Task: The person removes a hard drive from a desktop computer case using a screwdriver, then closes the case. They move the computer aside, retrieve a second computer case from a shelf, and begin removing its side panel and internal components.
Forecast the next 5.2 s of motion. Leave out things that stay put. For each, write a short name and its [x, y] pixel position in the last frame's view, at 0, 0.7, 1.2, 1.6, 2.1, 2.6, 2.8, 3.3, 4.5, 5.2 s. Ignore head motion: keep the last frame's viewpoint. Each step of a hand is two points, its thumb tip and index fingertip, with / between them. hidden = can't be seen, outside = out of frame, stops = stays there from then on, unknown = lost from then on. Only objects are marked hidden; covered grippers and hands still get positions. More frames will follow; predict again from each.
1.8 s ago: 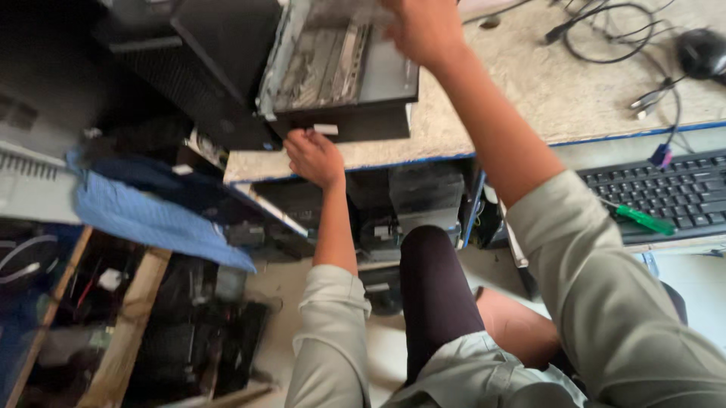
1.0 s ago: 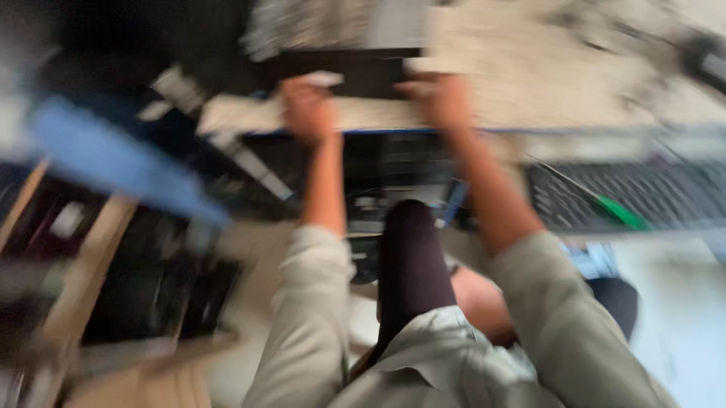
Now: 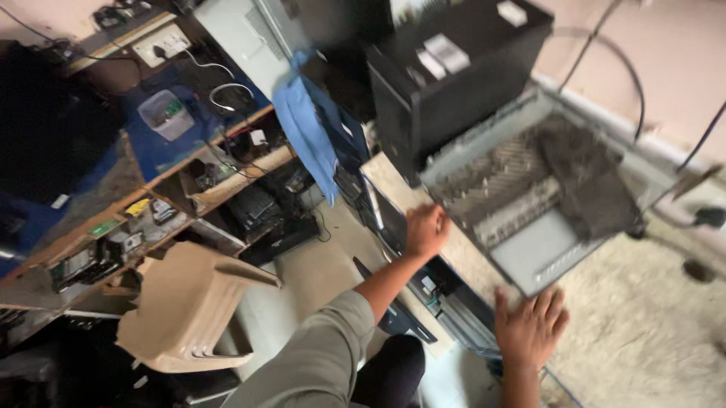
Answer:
left hand: [448, 220]/[442, 221] [305, 244]/[305, 246] [188, 227]/[193, 230] [170, 166]/[175, 165] [118, 53]/[123, 54] [111, 21]/[93, 15] [74, 1]/outside outside outside outside
right hand: [500, 294]/[541, 292] [432, 206]/[459, 205] [294, 203]/[318, 205] [159, 73]/[162, 74] outside outside outside outside outside outside

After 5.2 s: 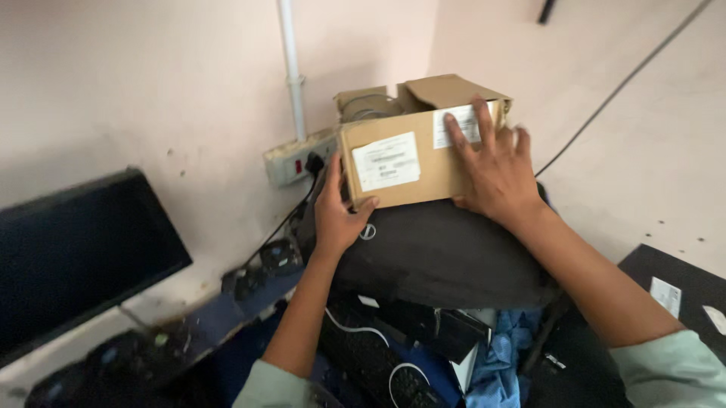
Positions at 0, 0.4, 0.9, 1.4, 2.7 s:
cardboard box with white labels: [422, 145] [423, 150] [465, 91] hidden hidden
black Dell backpack: [437, 249] [437, 249] [437, 249] [491, 250] [456, 316]
left hand: [378, 198]/[337, 152] [380, 203]/[341, 154] [398, 207]/[372, 161] [469, 249]/[460, 219] [444, 325]/[435, 282]
right hand: [462, 207]/[449, 119] [456, 201]/[402, 142] [479, 163]/[453, 111] unknown

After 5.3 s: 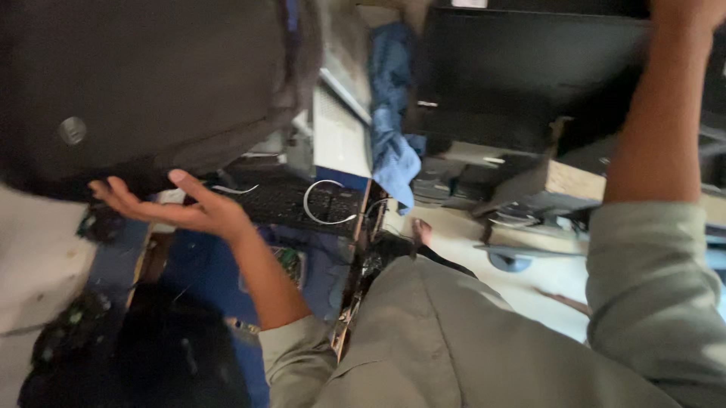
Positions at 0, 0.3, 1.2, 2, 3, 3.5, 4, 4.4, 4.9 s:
black Dell backpack: [153, 85] [209, 72] [206, 61] [221, 91] hidden hidden hidden hidden hidden
slim black computer case: [267, 159] [267, 159] [290, 139] [323, 175] outside hidden hidden hidden hidden
grey vented side panel: hidden hidden hidden [360, 267] [360, 267] [360, 267] [360, 267] [343, 224] [319, 241]
black side panel with grey inner face: [343, 108] [343, 108] [343, 108] [343, 108] [343, 108] [343, 108] [343, 108] [466, 91] [486, 97]
left hand: [168, 176]/[108, 185] [132, 178]/[98, 176] [100, 174]/[114, 144] [158, 227]/[171, 195] [579, 21]/[599, 2] [509, 60]/[517, 44] [331, 196]/[316, 191] [320, 240]/[312, 240] [319, 241]/[316, 239]

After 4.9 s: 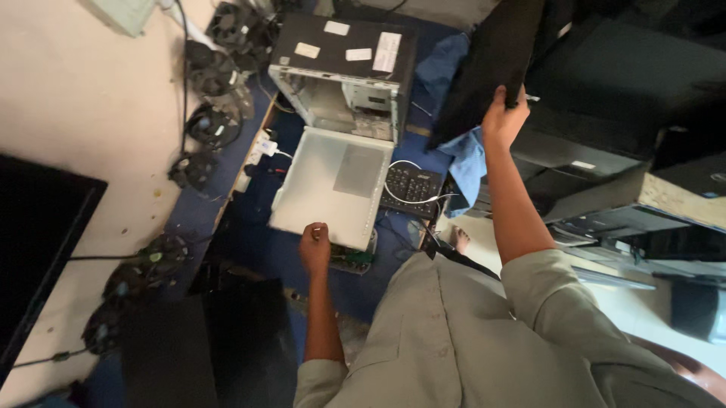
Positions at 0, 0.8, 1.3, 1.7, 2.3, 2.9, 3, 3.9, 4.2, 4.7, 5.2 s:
grey vented side panel: [334, 187] [339, 172] [318, 238] [328, 248] [338, 294] [338, 294] [338, 294] [338, 294] [338, 294] [338, 294] hidden
black side panel with grey inner face: [485, 68] [568, 157] [568, 157] [568, 157] [568, 157] [568, 157] [568, 157] hidden hidden hidden hidden
open computer case with white stickers: [343, 77] [343, 77] [343, 77] [343, 77] [402, 170] [451, 266] [478, 315] outside outside outside outside
left hand: [324, 225]/[321, 225] [318, 202]/[312, 208] [287, 266]/[286, 268] [324, 248]/[288, 247] [381, 143]/[379, 140] [402, 184]/[386, 169] [417, 214]/[402, 193] outside outside outside outside
right hand: [499, 86]/[508, 78] [421, 185]/[423, 193] [415, 189]/[416, 194] [461, 163]/[462, 161] [486, 147]/[482, 135] [517, 228]/[486, 224] [517, 238]/[475, 232] [516, 348]/[500, 339] outside outside outside

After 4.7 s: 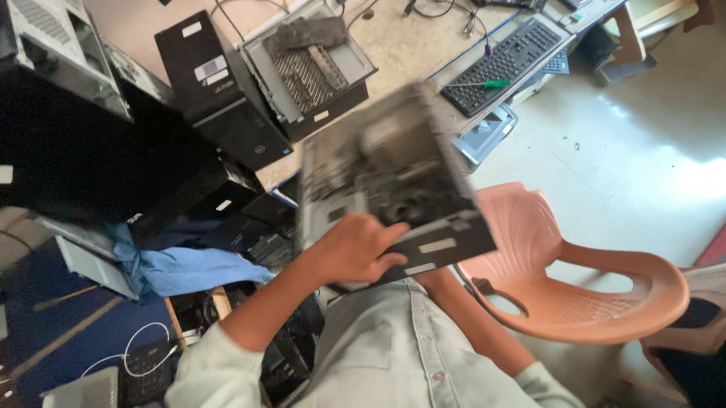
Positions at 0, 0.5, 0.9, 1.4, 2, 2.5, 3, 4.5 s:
open computer case with white stickers: [391, 187] [485, 92] outside outside outside outside outside outside
salmon-pink plastic armchair: [556, 272] [556, 272] [556, 272] [556, 272] [537, 146] [508, 95] [477, 110] [478, 122]
left hand: [401, 264]/[402, 231] [476, 148]/[481, 128] [453, 30]/[453, 13] [428, 13]/[426, 5] [427, 6]/outside outside outside outside
right hand: [409, 237]/[397, 228] [485, 137]/[470, 134] [449, 35]/[435, 40] [445, 36]/[431, 50] [508, 124]/[500, 140] [513, 57]/[511, 67] [458, 93]/[462, 98] [459, 113]/[452, 113]

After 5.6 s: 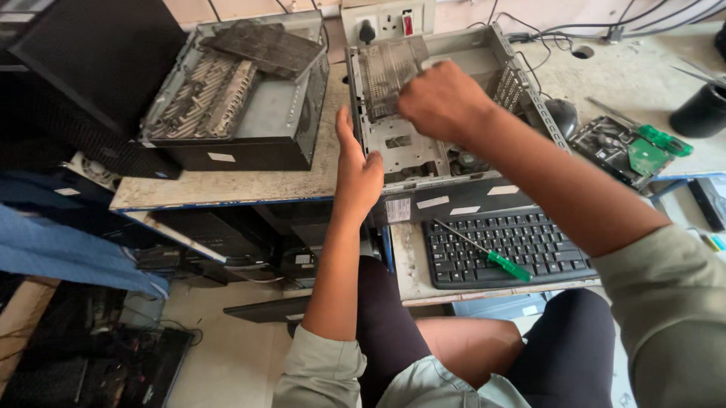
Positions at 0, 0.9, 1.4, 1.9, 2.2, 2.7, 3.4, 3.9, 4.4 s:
open computer case with white stickers: [448, 119] [455, 115] [450, 126] [437, 129] [444, 128] [452, 128] [463, 126] [462, 132] [477, 129]
perforated metal plate: [391, 74] [394, 63] [543, 84] [676, 103] [624, 96] [622, 98] [616, 101] stops
left hand: [373, 155]/[340, 105] [378, 149]/[349, 101] [375, 150]/[348, 107] [365, 155]/[356, 114] [369, 153]/[361, 118] [360, 150]/[354, 115] [366, 152]/[356, 110] [446, 192]/[446, 186] [372, 87]/[379, 90]
right hand: [417, 116]/[427, 115] [406, 117]/[409, 117] [464, 71]/[468, 66] [710, 81]/[707, 91] [682, 109]/[675, 113] unknown

